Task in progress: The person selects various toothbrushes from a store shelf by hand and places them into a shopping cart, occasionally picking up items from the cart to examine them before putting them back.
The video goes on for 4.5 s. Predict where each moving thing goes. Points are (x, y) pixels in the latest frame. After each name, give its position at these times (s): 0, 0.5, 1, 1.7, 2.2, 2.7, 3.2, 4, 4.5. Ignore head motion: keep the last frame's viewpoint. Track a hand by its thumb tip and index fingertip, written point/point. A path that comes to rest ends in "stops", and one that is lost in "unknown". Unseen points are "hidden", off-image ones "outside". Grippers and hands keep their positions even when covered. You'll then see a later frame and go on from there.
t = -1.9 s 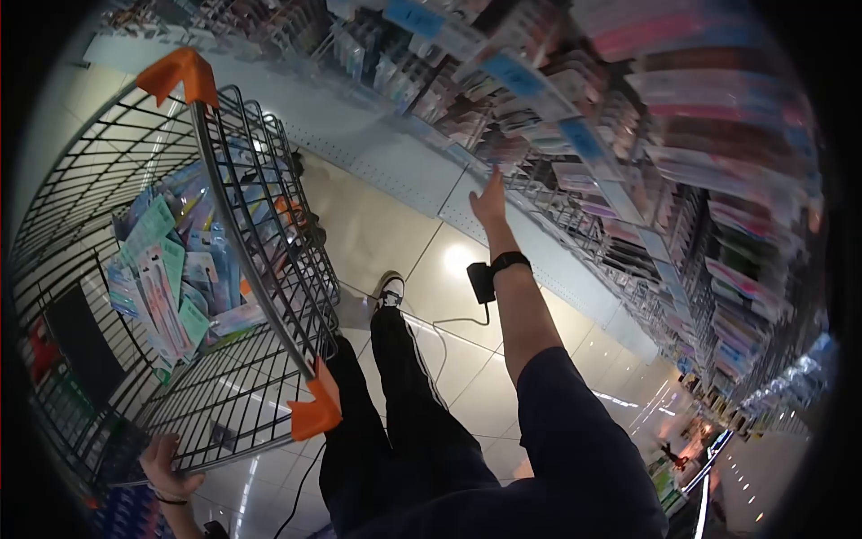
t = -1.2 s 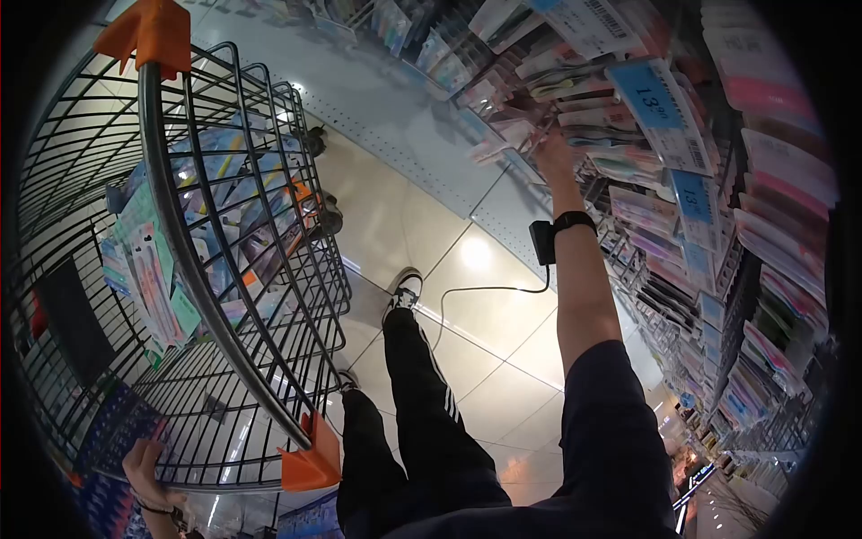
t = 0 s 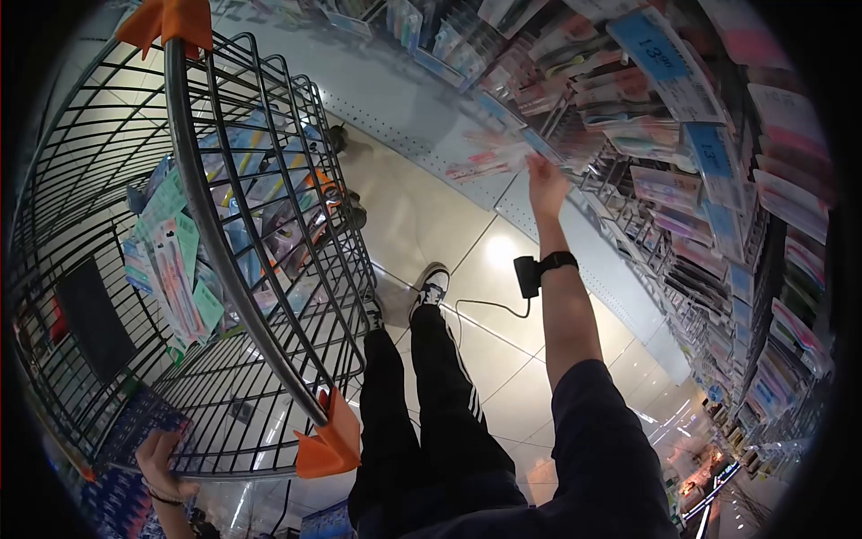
wire shopping cart with orange corners: (189, 263) (174, 256) (139, 257) (152, 275) (172, 286) (208, 286) (223, 296) (212, 300) (212, 300)
bunch of pink toothbrush packs: (488, 158) (465, 314) (305, 394) (326, 287) stops
left hand: (200, 481)/(174, 441) (205, 485)/(168, 432) (208, 493)/(180, 456) outside/(256, 521) outside (486, 534)/(497, 532) (528, 522)/(554, 504) (525, 521)/(548, 502) (521, 520)/(541, 503)
right hand: (533, 162)/(537, 157) (527, 351)/(530, 344) unknown

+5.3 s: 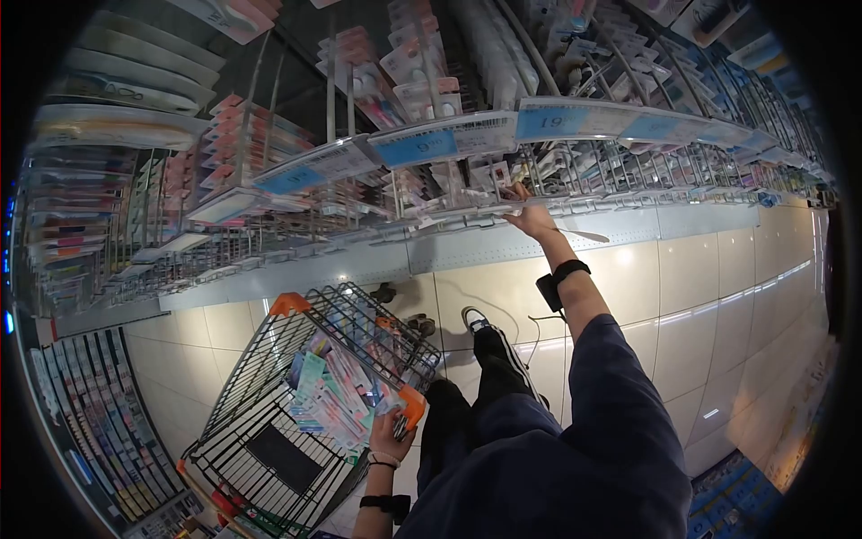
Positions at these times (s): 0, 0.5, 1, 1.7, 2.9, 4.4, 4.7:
white packs of green and red toothbrushes: (504, 186) (480, 321) (425, 363) (414, 384) (299, 443) (331, 412) (331, 412)
black Clean Gum toothbrush pack: hidden hidden hidden (425, 230) (413, 491) (579, 248) (575, 240)
right hand: (506, 215)/(512, 183) (493, 349)/(486, 319) (461, 246)/(458, 237) (459, 244)/(450, 235) (427, 503)/(435, 481) (585, 244)/(590, 228) (581, 231)/(587, 215)

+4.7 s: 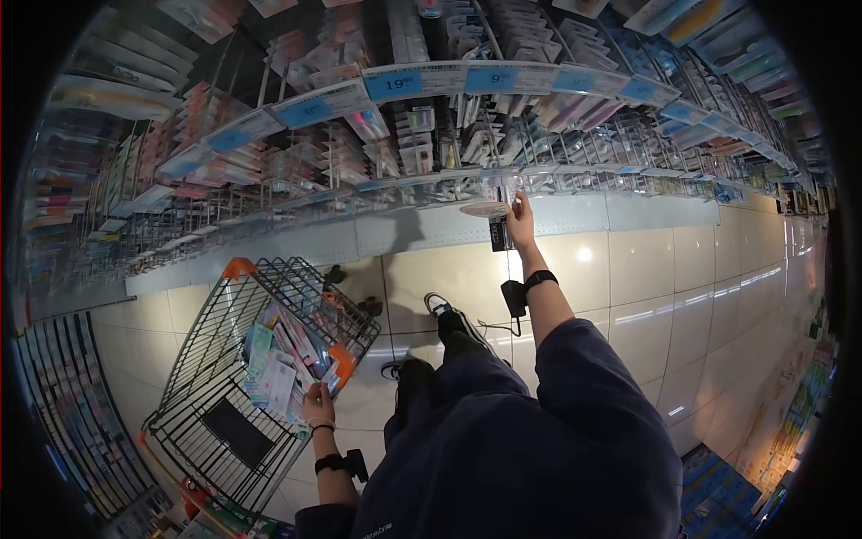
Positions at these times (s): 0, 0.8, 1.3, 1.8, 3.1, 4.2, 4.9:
right hand: (507, 207)/(513, 192) (450, 206)/(455, 194) (428, 175)/(441, 145) (421, 169)/(431, 141) (473, 291)/(472, 278) (487, 244)/(490, 227) (500, 162)/(506, 147)

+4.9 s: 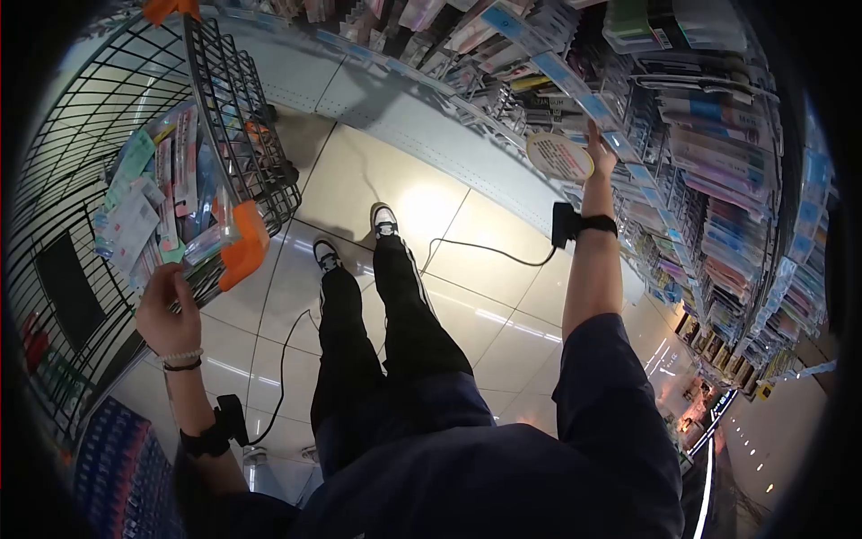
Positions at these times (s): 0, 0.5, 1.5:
black Clean Gum toothbrush pack: hidden (453, 283) (101, 277)
slim clear and blue toothbrush pack: (206, 247) (210, 251) (192, 296)
left hand: (175, 273)/(176, 267) (186, 280)/(178, 278) (191, 310)/(186, 309)
right hand: (588, 126)/(603, 120) (507, 272)/(507, 259) (475, 397)/(486, 371)

